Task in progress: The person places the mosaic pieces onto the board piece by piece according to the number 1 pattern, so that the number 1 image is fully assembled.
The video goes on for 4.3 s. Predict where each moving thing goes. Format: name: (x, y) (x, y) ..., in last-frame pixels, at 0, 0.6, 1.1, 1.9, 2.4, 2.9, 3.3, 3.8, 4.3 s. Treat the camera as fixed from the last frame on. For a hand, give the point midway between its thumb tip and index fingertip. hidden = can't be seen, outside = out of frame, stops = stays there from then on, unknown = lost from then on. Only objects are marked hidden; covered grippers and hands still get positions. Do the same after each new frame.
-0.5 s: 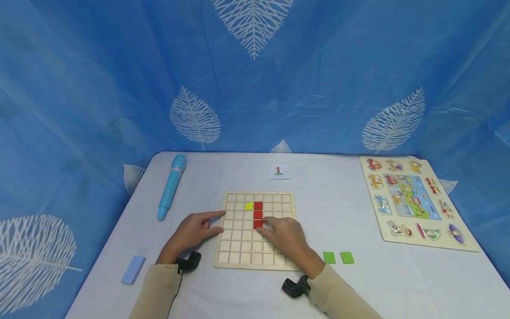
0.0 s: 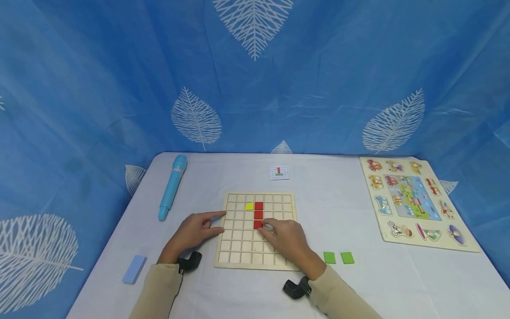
right hand: (262, 228) (270, 240) (294, 250) (317, 260) stops

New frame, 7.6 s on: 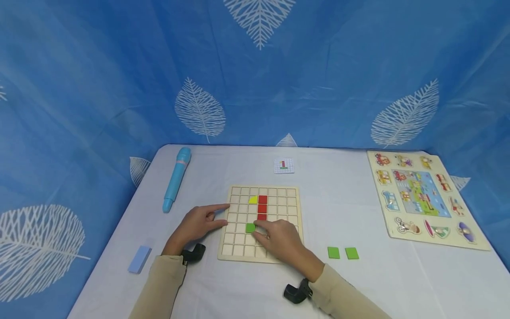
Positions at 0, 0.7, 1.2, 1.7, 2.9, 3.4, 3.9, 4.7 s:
right hand: (254, 230) (254, 231) (267, 232) (298, 242) (334, 254) (335, 254) (333, 255) (330, 258)

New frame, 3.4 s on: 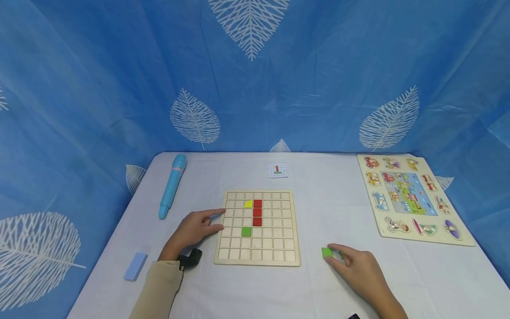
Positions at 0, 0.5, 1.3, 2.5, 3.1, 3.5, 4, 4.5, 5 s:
green square mosaic tile: (327, 253) (326, 253) (323, 255) (295, 245) (276, 240) (268, 240) (262, 234) (258, 233) (258, 233)
right hand: (329, 254) (327, 255) (324, 258) (296, 248) (275, 243) (268, 243) (262, 238) (257, 238) (258, 237)

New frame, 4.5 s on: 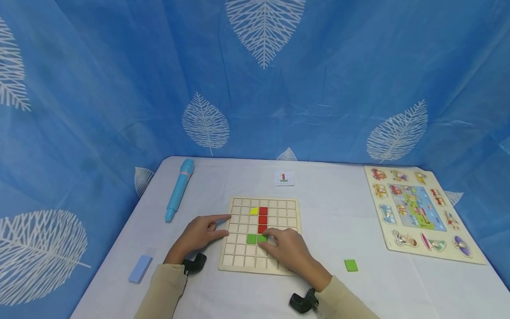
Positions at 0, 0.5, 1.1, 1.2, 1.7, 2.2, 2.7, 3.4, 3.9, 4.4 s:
right hand: (262, 242) (262, 242) (266, 242) (267, 242) (281, 247) (301, 262) (331, 269) (356, 269) (355, 269) (348, 267)

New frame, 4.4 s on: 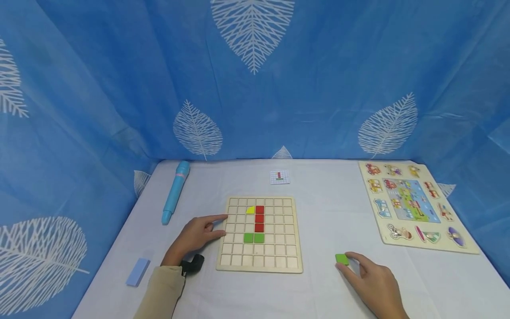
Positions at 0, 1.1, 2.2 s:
green square mosaic tile: (342, 260) (302, 247) (271, 238)
right hand: (344, 262) (304, 250) (273, 242)

